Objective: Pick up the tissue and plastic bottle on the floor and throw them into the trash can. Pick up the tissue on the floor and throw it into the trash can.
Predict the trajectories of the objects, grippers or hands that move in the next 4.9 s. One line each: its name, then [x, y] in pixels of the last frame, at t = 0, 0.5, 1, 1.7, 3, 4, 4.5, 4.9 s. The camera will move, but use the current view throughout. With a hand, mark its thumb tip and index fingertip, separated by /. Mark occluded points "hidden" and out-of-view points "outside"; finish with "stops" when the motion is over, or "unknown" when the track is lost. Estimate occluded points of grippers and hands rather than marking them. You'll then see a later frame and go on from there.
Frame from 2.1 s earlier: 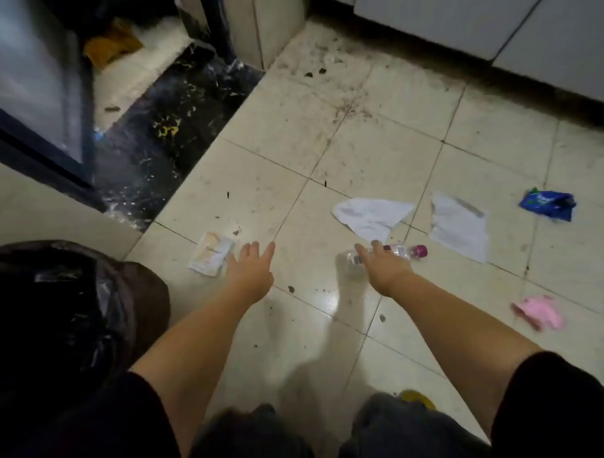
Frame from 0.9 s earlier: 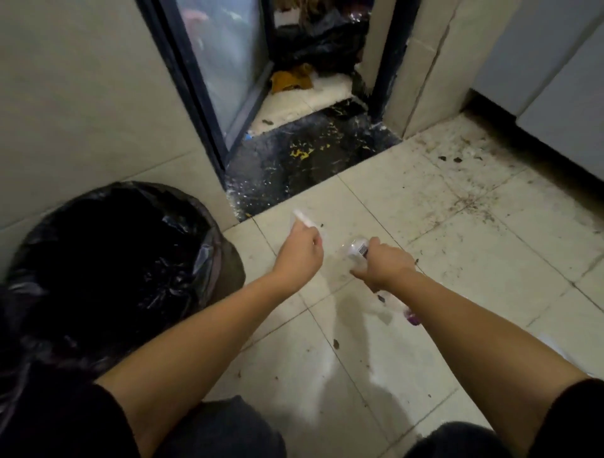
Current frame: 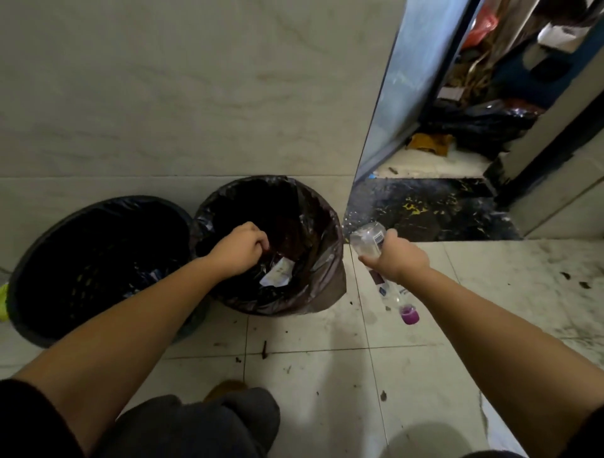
clear bottle with purple cap: [385, 274] [142, 160] [118, 303] [143, 283] [143, 283] [143, 283] [143, 283] hidden
white triangular tissue: hidden hidden hidden hidden outside [504, 284] [286, 213] [280, 233]
white rectangular tissue: hidden hidden hidden hidden outside [509, 321] [297, 231] [294, 249]
left hand: [258, 243]/[265, 250] [174, 308]/[164, 308] [162, 311]/[162, 305] [169, 295]/[148, 286] outside [455, 264]/[460, 264] [270, 217]/[273, 214] unknown
right hand: [359, 254]/[385, 238] [149, 182]/[174, 146] [136, 300]/[120, 281] [175, 230]/[155, 207] outside [540, 329]/[521, 319] [312, 221]/[306, 218] unknown

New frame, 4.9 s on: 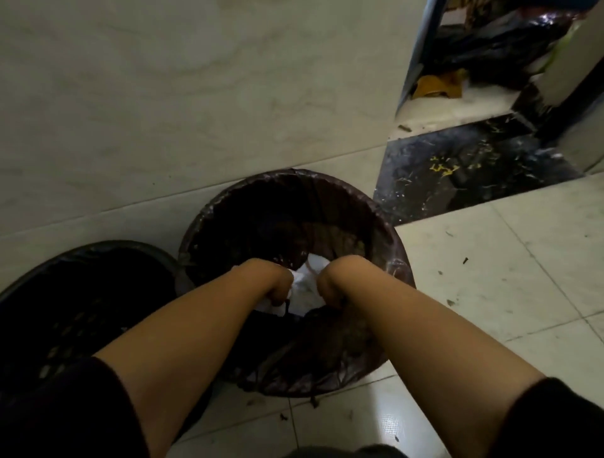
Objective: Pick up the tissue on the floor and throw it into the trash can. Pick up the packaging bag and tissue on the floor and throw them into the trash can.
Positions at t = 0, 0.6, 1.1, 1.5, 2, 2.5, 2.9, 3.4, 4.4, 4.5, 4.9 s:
white triangular tissue: [286, 247] [264, 284] stops
white rectangular tissue: [330, 271] [325, 298] stops
crumpled pink tissue: hidden hidden outside outside outside outside outside outside [493, 241] [397, 248] [267, 309]
blue snack wrapper: outside outside outside outside outside outside outside outside [433, 195] [356, 193] [264, 267]

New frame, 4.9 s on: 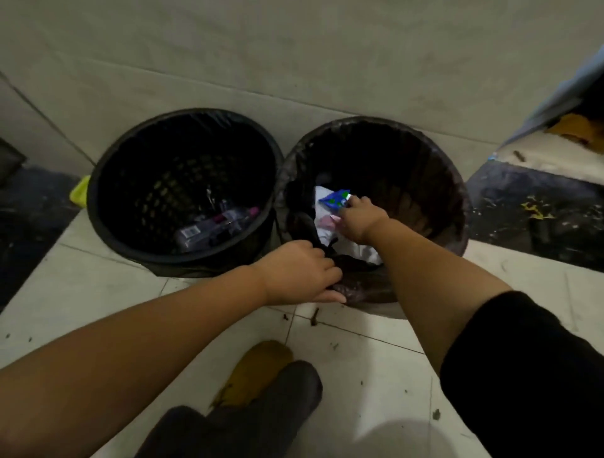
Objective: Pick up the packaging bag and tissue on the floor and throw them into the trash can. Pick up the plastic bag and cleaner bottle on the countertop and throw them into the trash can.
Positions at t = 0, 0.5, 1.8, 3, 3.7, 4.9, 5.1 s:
crumpled pink tissue: [329, 223] [341, 248] stops
blue snack wrapper: [335, 199] [345, 218] hidden hidden hidden hidden [346, 224]
left hand: [342, 295]/[321, 282] [358, 291]/[335, 272] unknown
right hand: [336, 226]/[339, 211] [356, 233]/[352, 208] unknown

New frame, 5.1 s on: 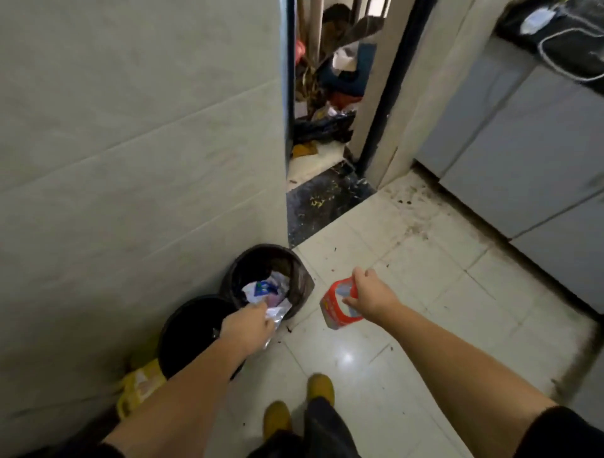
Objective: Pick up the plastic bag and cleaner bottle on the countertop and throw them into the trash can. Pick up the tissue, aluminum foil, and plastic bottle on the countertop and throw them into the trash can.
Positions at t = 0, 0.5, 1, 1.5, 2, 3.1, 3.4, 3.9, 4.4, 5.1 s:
clear plastic bag: [276, 316] [275, 290] [273, 292] [273, 292] [273, 292] [273, 292] [273, 292] hidden hidden hidden
red-labelled bottle: [342, 303] [320, 305] [321, 307] [218, 315] [205, 345] [169, 392] hidden hidden hidden hidden
left hand: [273, 315]/[266, 305] [273, 295]/[269, 288] [275, 302]/[267, 289] [234, 367]/[227, 358] [234, 374]/[230, 366] [224, 263]/[220, 263] [407, 270]/[395, 254] outside outside outside
right hand: [343, 294]/[353, 277] [317, 303]/[324, 293] [317, 306]/[323, 294] [230, 295]/[240, 291] [231, 343]/[234, 330] [302, 255]/[313, 239] [511, 317]/[515, 309] outside outside outside

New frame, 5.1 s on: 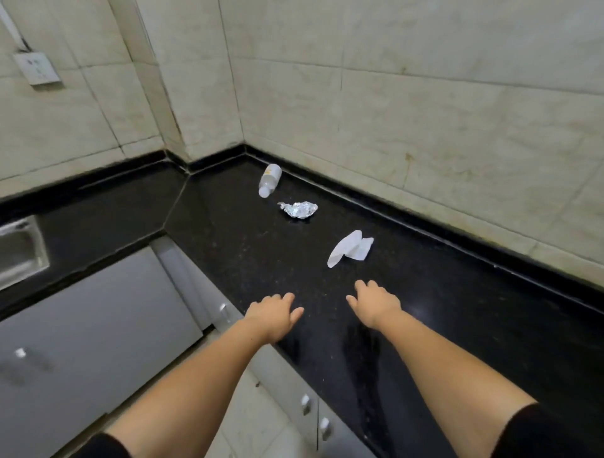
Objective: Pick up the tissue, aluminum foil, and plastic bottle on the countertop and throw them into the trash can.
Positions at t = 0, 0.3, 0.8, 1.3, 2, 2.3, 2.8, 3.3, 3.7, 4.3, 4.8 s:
white folded tissue: [350, 247] [350, 247] [354, 246] [314, 218] [294, 210] [286, 207] [250, 241] hidden hidden hidden hidden
crumpled aluminum foil: [299, 210] [299, 210] [299, 210] [280, 215] [237, 210] [233, 203] [165, 269] outside hidden hidden hidden
white-labelled bottle with orange V: [270, 179] [270, 179] [270, 179] [270, 179] [268, 179] [279, 172] [217, 203] outside hidden hidden hidden
left hand: [301, 307]/[290, 297] [299, 250]/[291, 245] [309, 220]/[314, 206] [274, 220]/[285, 209] [234, 214]/[244, 203] [229, 208]/[232, 198] [163, 278]/[158, 269] outside unknown
right hand: [349, 294]/[359, 288] [341, 247]/[348, 237] [343, 248]/[348, 243] [318, 219]/[315, 222] [262, 191]/[274, 199] [276, 185]/[289, 195] [225, 220]/[243, 226] outside outside unknown

